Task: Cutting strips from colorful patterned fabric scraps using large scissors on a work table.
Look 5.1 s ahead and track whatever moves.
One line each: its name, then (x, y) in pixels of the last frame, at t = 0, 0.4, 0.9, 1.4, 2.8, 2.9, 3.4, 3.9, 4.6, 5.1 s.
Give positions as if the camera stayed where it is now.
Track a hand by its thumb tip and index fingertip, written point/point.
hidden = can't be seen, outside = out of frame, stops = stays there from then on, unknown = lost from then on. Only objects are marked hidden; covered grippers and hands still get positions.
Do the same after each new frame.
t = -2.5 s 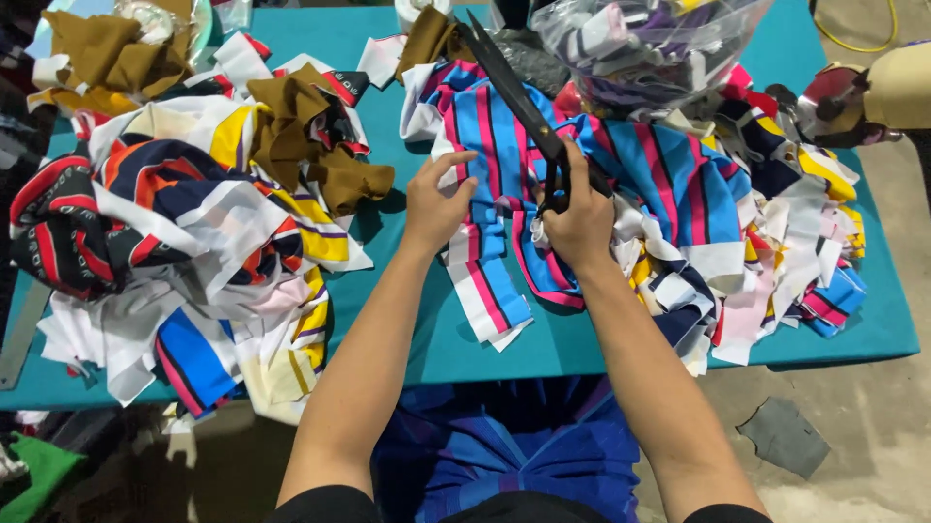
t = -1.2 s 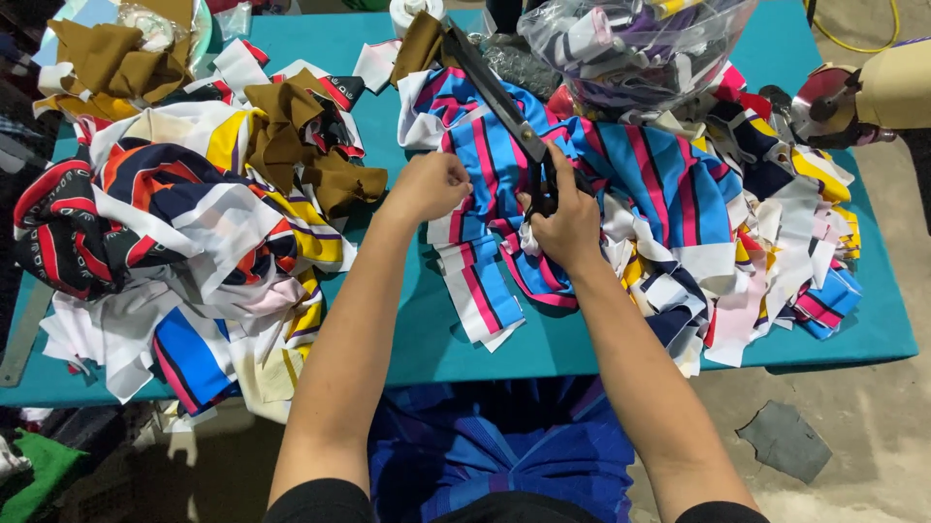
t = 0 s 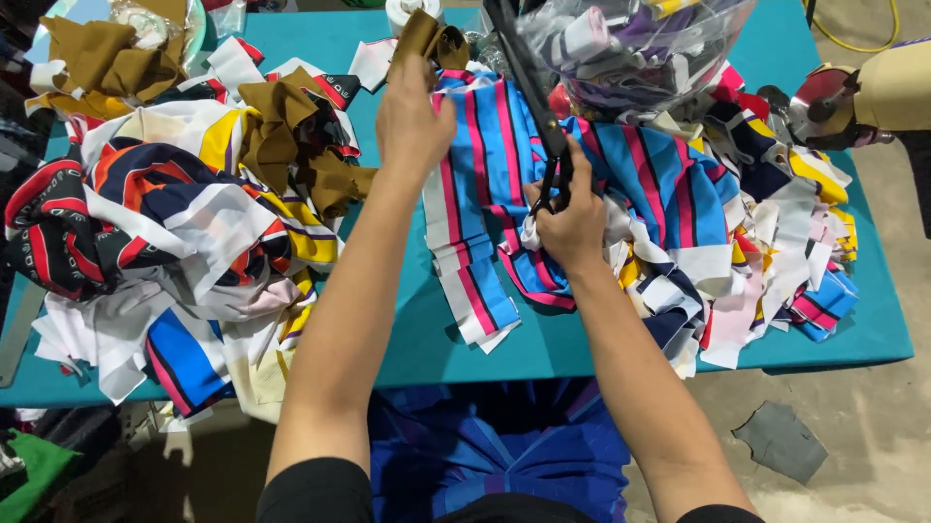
large black scissors: (550, 134) (550, 142) (541, 142) (531, 148) (519, 152) (520, 152) (519, 150) (518, 152) (525, 152) (526, 153)
blue fabric with pink stripes: (500, 163) (496, 168) (482, 172) stops
left hand: (445, 102)/(434, 91) (461, 170)/(450, 165) (451, 173)/(464, 139) (445, 180)/(472, 158) (480, 179)/(481, 161) (461, 170)/(463, 147) (459, 183)/(476, 171) (475, 203)/(486, 181) (466, 187)/(492, 183) (473, 193)/(484, 168)
right hand: (527, 190)/(571, 139) (524, 193)/(568, 143) (528, 197)/(561, 149) (513, 200)/(549, 153) (513, 211)/(536, 158) (512, 210)/(537, 158) (510, 208)/(537, 156) (509, 210)/(534, 157) (510, 208)/(539, 155) (510, 212)/(538, 147)

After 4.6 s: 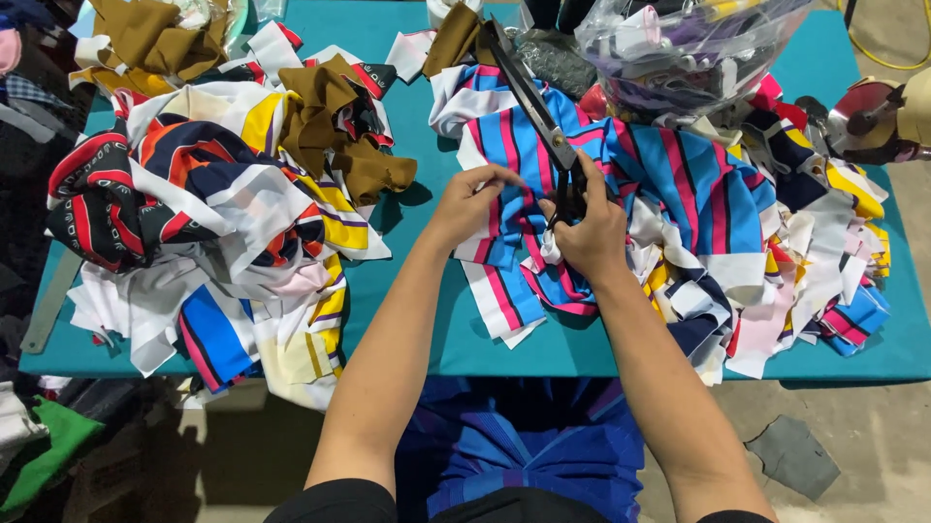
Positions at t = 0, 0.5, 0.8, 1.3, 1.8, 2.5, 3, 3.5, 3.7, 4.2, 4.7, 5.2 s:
large black scissors: (561, 150) (564, 150) (566, 145) (551, 168) (565, 158) (569, 154) (566, 155) (545, 158) (543, 157) (608, 221) (647, 242) (616, 259)
blue fabric with pink stripes: (532, 171) (530, 172) (527, 170) (512, 172) (523, 172) (535, 184) (535, 184) (535, 184) (535, 184) (535, 184) (554, 187) (552, 178)
left hand: (499, 181)/(526, 179) (506, 188)/(518, 163) (500, 184)/(522, 167) (480, 152)/(464, 116) (454, 171)/(479, 158) (436, 168)/(456, 134) (593, 273)/(578, 269) (587, 352)/(576, 333) (605, 369)/(583, 350) (483, 256)/(493, 255) (496, 259)/(506, 254) (501, 301)/(506, 278)
right hand: (541, 205)/(575, 153) (543, 209)/(577, 144) (557, 218)/(568, 157) (545, 238)/(561, 174) (537, 224)/(582, 166) (539, 218)/(583, 160) (540, 212)/(571, 160) (530, 211)/(555, 171) (536, 212)/(558, 167) (613, 284)/(627, 229) (629, 320)/(667, 261) (634, 336)/(642, 276)

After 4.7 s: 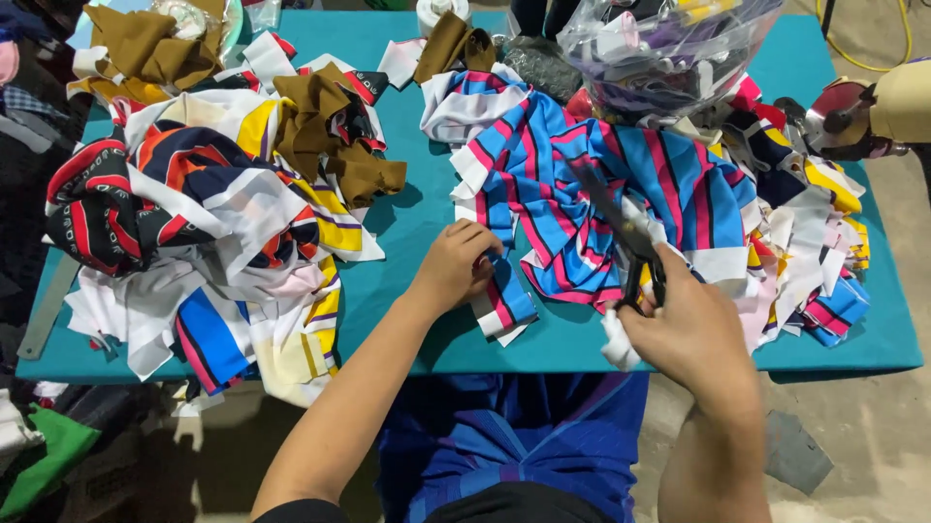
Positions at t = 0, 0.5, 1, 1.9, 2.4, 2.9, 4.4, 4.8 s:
large black scissors: (631, 237) (602, 255) (564, 223) (578, 180) (578, 184) (602, 176) (593, 179) (592, 179)
blue fabric with pink stripes: (540, 185) (538, 176) (537, 175) (528, 190) (528, 186) (551, 181) (526, 177) (515, 176)
left hand: (487, 258)/(497, 253) (494, 299)/(498, 277) (472, 296)/(477, 291) (485, 170)/(478, 156) (454, 247)/(463, 221) (532, 255)/(542, 255) (435, 91)/(447, 93) (437, 171)/(395, 139)
right hand: (615, 312)/(651, 255) (621, 328)/(628, 270) (558, 276)/(579, 219) (547, 241)/(591, 191) (550, 242)/(597, 189) (586, 238)/(626, 189) (576, 241)/(616, 189) (571, 234)/(611, 187)

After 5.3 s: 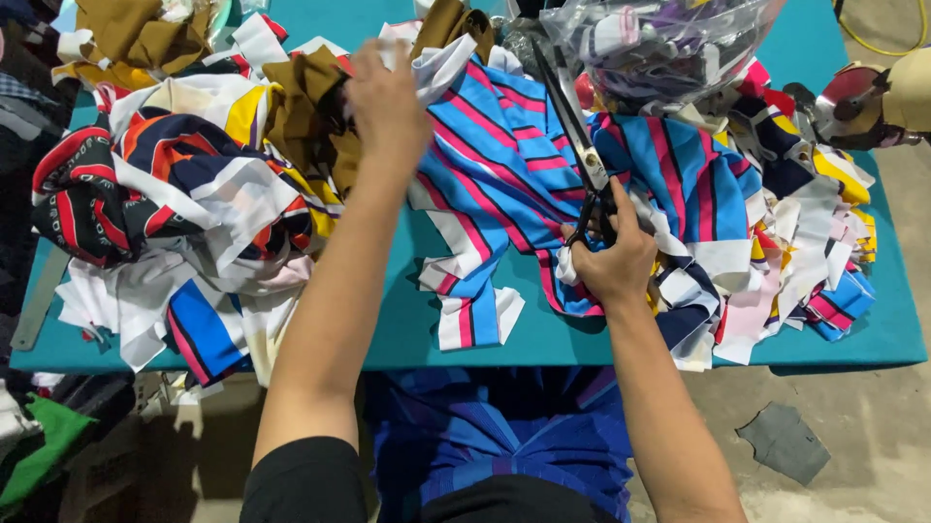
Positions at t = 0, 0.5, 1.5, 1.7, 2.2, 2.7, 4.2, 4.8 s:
large black scissors: (592, 167) (592, 168) (561, 172) (562, 174) (535, 179) (537, 177) stops
blue fabric with pink stripes: (506, 163) (532, 181) (512, 176) (505, 170) stops
left hand: (394, 109)/(401, 41) (532, 126)/(547, 119) (424, 135)/(423, 134) (422, 74)/(405, 33) (436, 188)/(423, 190) (454, 192)/(435, 171) (480, 213)/(499, 202) (493, 221)/(501, 192)
right hand: (563, 226)/(615, 180) (571, 229)/(618, 183) (546, 229)/(580, 179) (544, 231)/(587, 179) (535, 238)/(556, 187) (536, 236)/(560, 183) stops

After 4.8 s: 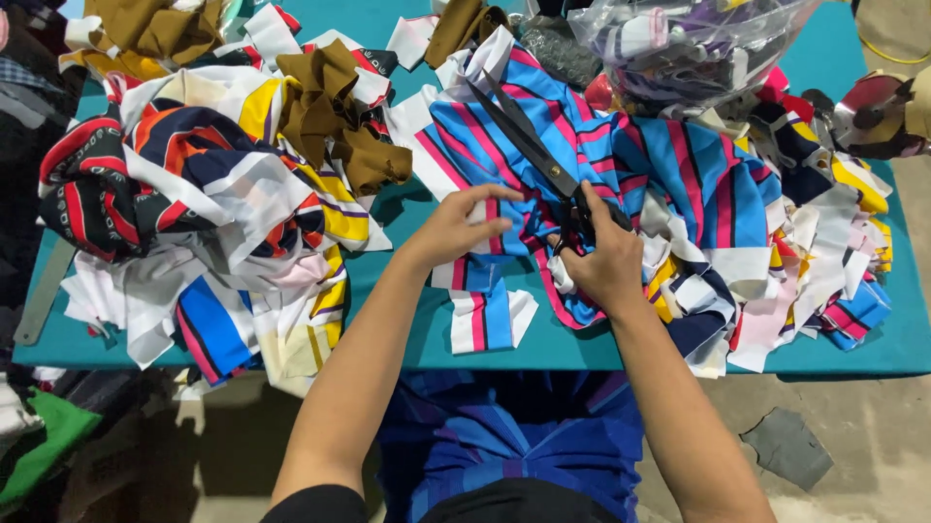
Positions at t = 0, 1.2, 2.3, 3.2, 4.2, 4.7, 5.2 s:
large black scissors: (560, 177) (576, 154) (573, 158) (580, 176) (573, 276) (550, 266) (531, 246)
blue fabric with pink stripes: (524, 177) (532, 172) (535, 171) (534, 170) (547, 179) stops
left hand: (511, 224)/(520, 194) (504, 214)/(520, 193) (497, 189)/(520, 164) (486, 190)/(517, 174) (494, 176)/(487, 125) (505, 194)/(491, 128) (503, 197)/(483, 125)
right hand: (553, 238)/(583, 182) (564, 216)/(601, 164) (565, 219)/(614, 164) (555, 237)/(590, 188) (611, 324)/(577, 294) (583, 307)/(555, 279) (545, 299)/(527, 264)

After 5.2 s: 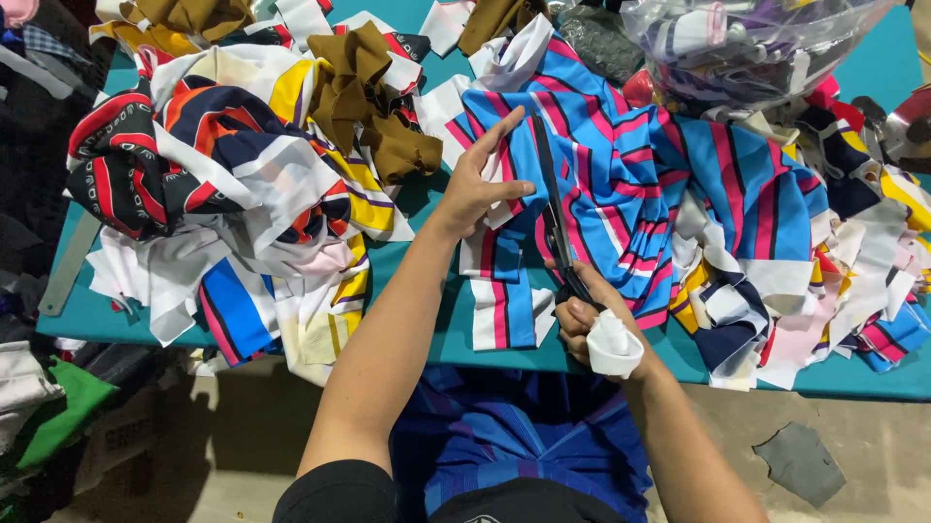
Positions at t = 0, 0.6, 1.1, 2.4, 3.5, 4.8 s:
large black scissors: (561, 244) (557, 238) (555, 236) (557, 242) (596, 263) (671, 148)
blue fabric with pink stripes: (585, 174) (584, 173) (582, 172) (580, 172) (572, 165) (582, 154)
left hand: (536, 192)/(520, 115) (541, 191)/(519, 112) (540, 196)/(519, 112) (542, 212)/(524, 118) (500, 143)/(504, 112) (527, 169)/(542, 139)
right hand: (574, 299)/(555, 262) (552, 300)/(541, 267) (543, 299)/(538, 267) (545, 300)/(539, 268) (587, 341)/(606, 280) (655, 217)/(687, 153)

